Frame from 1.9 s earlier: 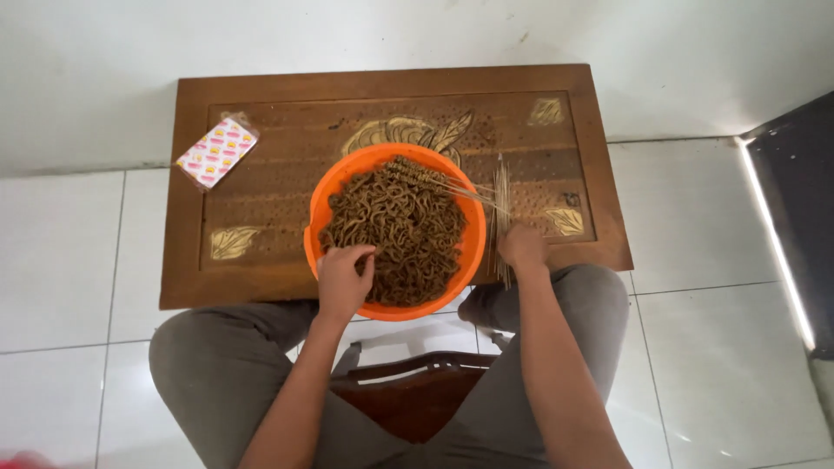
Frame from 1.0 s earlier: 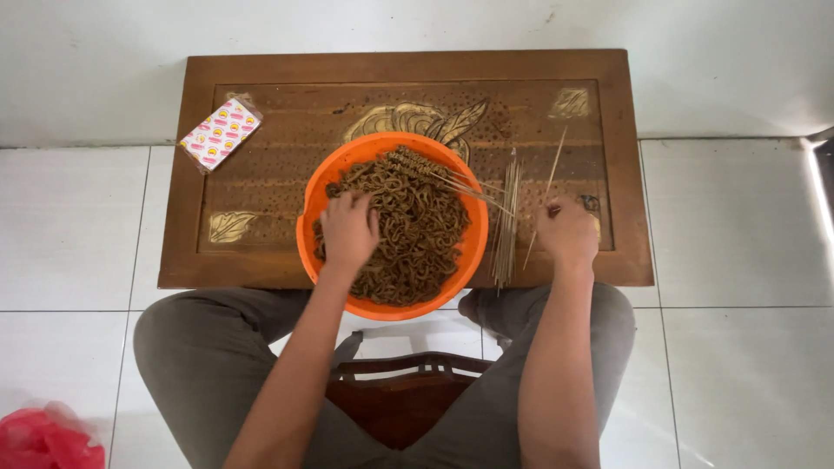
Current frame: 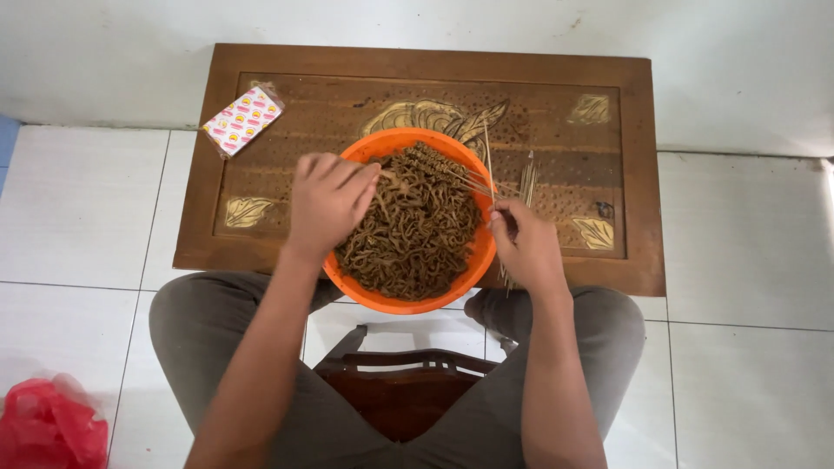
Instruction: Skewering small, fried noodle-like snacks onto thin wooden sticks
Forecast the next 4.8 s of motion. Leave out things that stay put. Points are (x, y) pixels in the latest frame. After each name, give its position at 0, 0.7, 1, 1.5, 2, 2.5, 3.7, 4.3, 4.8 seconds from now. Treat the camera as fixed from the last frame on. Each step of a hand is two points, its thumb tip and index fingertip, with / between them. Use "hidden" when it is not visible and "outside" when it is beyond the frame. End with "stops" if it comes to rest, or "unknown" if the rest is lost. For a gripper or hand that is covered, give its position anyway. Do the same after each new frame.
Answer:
thin wooden skewer: (493, 193) (485, 207) (427, 212) (386, 230) (399, 219) (405, 222) (459, 204) (494, 191) (444, 215)
brown noodle-like snack strand: (388, 176) (380, 193) (398, 240) (391, 246) (391, 245) (394, 244) (404, 230) (415, 226) (405, 238)
left hand: (374, 180)/(379, 171) (364, 199)/(374, 195) (385, 245)/(387, 240) (383, 245)/(386, 246) (385, 250)/(385, 249) (381, 243)/(381, 246) (369, 239)/(374, 241) (370, 237)/(368, 243) (377, 241)/(383, 230)
right hand: (496, 217)/(491, 213) (488, 217)/(476, 216) (421, 235)/(417, 226) (399, 253)/(390, 242) (402, 245)/(401, 248) (408, 253)/(405, 252) (439, 230)/(441, 231) (464, 220)/(464, 215) (418, 235)/(420, 236)

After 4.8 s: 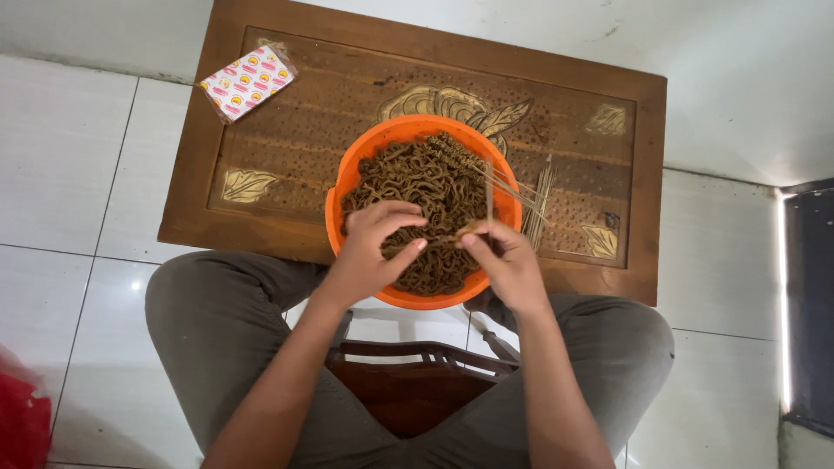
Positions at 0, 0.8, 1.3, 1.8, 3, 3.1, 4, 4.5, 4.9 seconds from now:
thin wooden skewer: (490, 219) (450, 228) (464, 216) (461, 216) (498, 197) (481, 207) (454, 208) (459, 205) (444, 214)
brown noodle-like snack strand: (446, 238) (434, 241) (437, 236) (440, 242) (456, 226) (448, 230) (420, 228) (429, 236) (432, 229)
left hand: (424, 241)/(428, 229) (434, 245)/(434, 239) (429, 236)/(431, 239) (435, 245)/(441, 249) (431, 261)/(442, 262) (435, 253)/(447, 253) (423, 236)/(431, 238) (432, 244)/(431, 257) (430, 229)/(436, 226)
right hand: (460, 237)/(461, 237) (436, 251)/(434, 251) (445, 238)/(442, 236) (445, 240)/(442, 241) (483, 223)/(470, 227) (462, 224)/(450, 229) (437, 236)/(438, 229) (437, 232)/(433, 231) (436, 240)/(434, 235)

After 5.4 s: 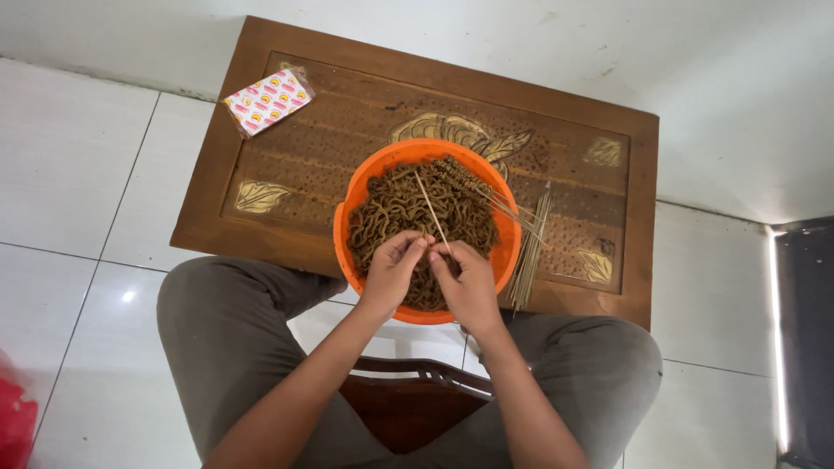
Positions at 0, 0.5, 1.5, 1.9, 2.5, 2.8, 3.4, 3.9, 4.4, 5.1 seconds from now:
thin wooden skewer: (440, 231) (431, 239) (431, 234) (422, 235) (438, 236) (454, 225) (456, 225) (458, 220) (444, 229) (435, 231)
left hand: (425, 238)/(435, 240) (412, 228)/(425, 233) (424, 243)/(429, 240) (413, 239)/(422, 232) (427, 241)/(430, 240) (435, 255)/(442, 255) (433, 260)/(436, 259) (430, 252)/(432, 250) (429, 248)/(425, 241) (432, 243)/(435, 243)

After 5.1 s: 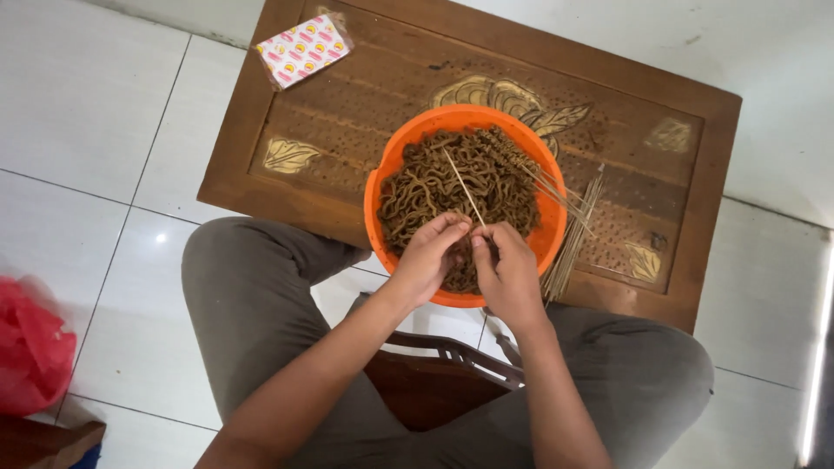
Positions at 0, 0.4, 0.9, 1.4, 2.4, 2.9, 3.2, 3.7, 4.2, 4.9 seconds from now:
thin wooden skewer: (477, 212) (475, 212) (471, 217) (474, 231) (489, 217) (477, 220) (475, 221) (467, 222) (456, 221) (465, 213)
brown noodle-like snack strand: (470, 231) (464, 227) (453, 223) (460, 240) (467, 236) (464, 232) (463, 226) (458, 230) (445, 238) (459, 231)
left hand: (471, 224)/(474, 225) (469, 231)/(470, 221) (455, 222)/(464, 205) (457, 215)/(458, 220) (475, 234)/(474, 223) (472, 239)/(478, 233) (463, 223)/(474, 221) (457, 217)/(468, 211) (439, 213)/(439, 229) (465, 224)/(469, 225)
right hand: (479, 236)/(471, 241) (468, 244)/(465, 242) (460, 253)/(456, 261) (470, 267)/(469, 265) (472, 241)/(464, 241) (468, 247)/(461, 249) (465, 248)/(459, 247) (457, 251)/(449, 252) (449, 255)/(440, 256) (463, 247)/(452, 248)

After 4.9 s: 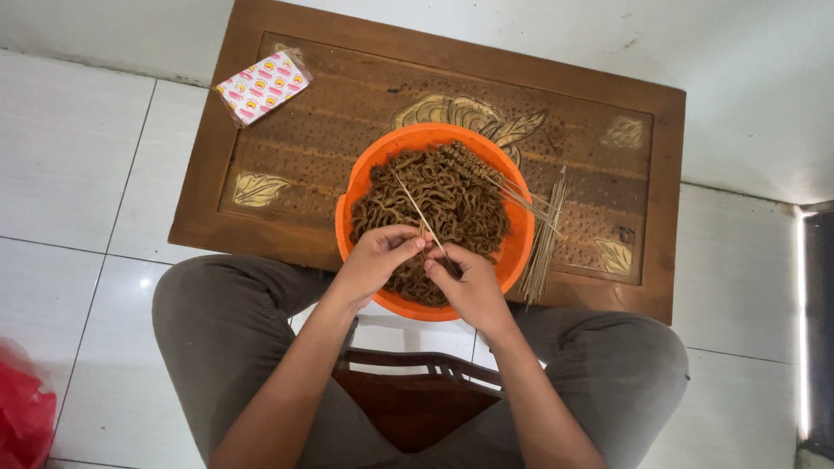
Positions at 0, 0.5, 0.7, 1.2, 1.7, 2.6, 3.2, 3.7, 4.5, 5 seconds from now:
left hand: (429, 239)/(434, 240) (424, 234)/(432, 236) (422, 237)/(429, 235) (422, 231)/(433, 230) (435, 239)/(442, 241) (424, 235)/(435, 237) (426, 236)/(435, 239) (427, 240)/(431, 241) (422, 238)/(425, 236) (418, 242)/(425, 225)

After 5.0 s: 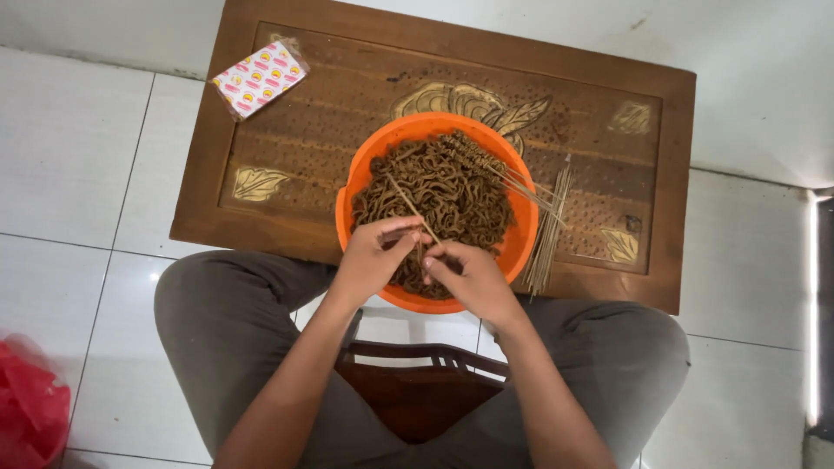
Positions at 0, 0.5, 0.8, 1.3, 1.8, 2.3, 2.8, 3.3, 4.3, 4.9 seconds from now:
thin wooden skewer: (427, 228) (439, 223) (429, 229) (423, 235) (436, 223) (428, 224) (425, 226) (408, 236) stops
brown noodle-like snack strand: (422, 251) (427, 246) (422, 243) (416, 243) (423, 231) (424, 242) (419, 244) (408, 260) (406, 244) (403, 244)
left hand: (417, 235)/(425, 217) (423, 238)/(430, 232) (421, 224)/(427, 220) (409, 218)/(420, 219) (422, 224)/(429, 225) (420, 226)/(428, 221) (417, 222)/(427, 220) (405, 248)/(411, 241) (398, 214)/(413, 209) (390, 205)/(407, 201)
right hand: (427, 260)/(420, 264) (432, 253)/(423, 250) (430, 256)/(421, 253) (427, 267)/(416, 262) (432, 256)/(424, 251) (424, 253)/(417, 257) (418, 258)/(414, 264) (411, 271)/(405, 273) (414, 266)/(409, 264) (418, 277)/(412, 270)

